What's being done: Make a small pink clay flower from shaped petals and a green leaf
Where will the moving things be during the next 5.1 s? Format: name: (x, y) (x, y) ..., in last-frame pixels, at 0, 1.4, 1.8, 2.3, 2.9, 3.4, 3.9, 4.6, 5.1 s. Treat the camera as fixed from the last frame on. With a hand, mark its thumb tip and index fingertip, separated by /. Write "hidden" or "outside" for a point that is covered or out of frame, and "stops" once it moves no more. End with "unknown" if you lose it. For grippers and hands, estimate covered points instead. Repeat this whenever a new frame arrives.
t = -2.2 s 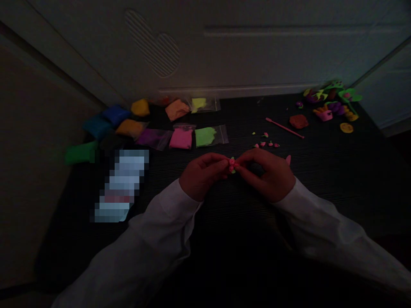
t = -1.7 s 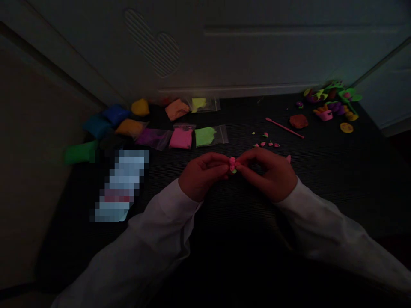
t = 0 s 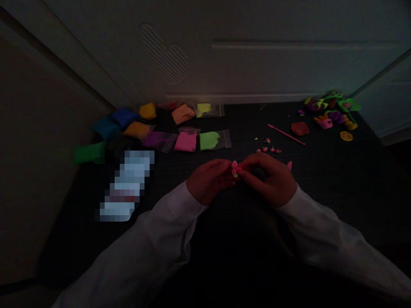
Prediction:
small pink clay petal with green tip: (259, 151) (258, 150) (249, 156) (240, 162) (240, 163) (242, 165) (243, 165) (240, 162) (242, 167)
left hand: (230, 164)/(232, 164) (227, 163)/(231, 163) (228, 165)/(232, 163) (235, 170)/(234, 165) (235, 168)/(234, 164) (235, 170)/(235, 166) (235, 171)/(234, 165) (230, 167)/(232, 163) (233, 169)/(234, 164)
right hand: (243, 174)/(239, 169) (259, 153)/(259, 150) (252, 159)/(251, 155) (242, 168)/(241, 164) (244, 167)/(241, 164) (245, 166)/(244, 166) (245, 166)/(245, 168) (250, 169)/(242, 157) (248, 171)/(240, 165)

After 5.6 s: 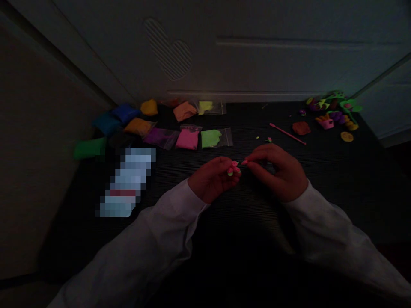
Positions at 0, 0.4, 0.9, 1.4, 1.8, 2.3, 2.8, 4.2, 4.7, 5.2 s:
left hand: (232, 163)/(233, 165) (232, 163)/(233, 166) (233, 165)/(233, 166) (234, 166)/(235, 166) (234, 167)/(236, 163) (239, 174)/(236, 161) stops
right hand: (251, 166)/(246, 162) (250, 168)/(246, 163) (248, 173)/(242, 168) (248, 172)/(242, 167) (248, 171)/(242, 166) stops

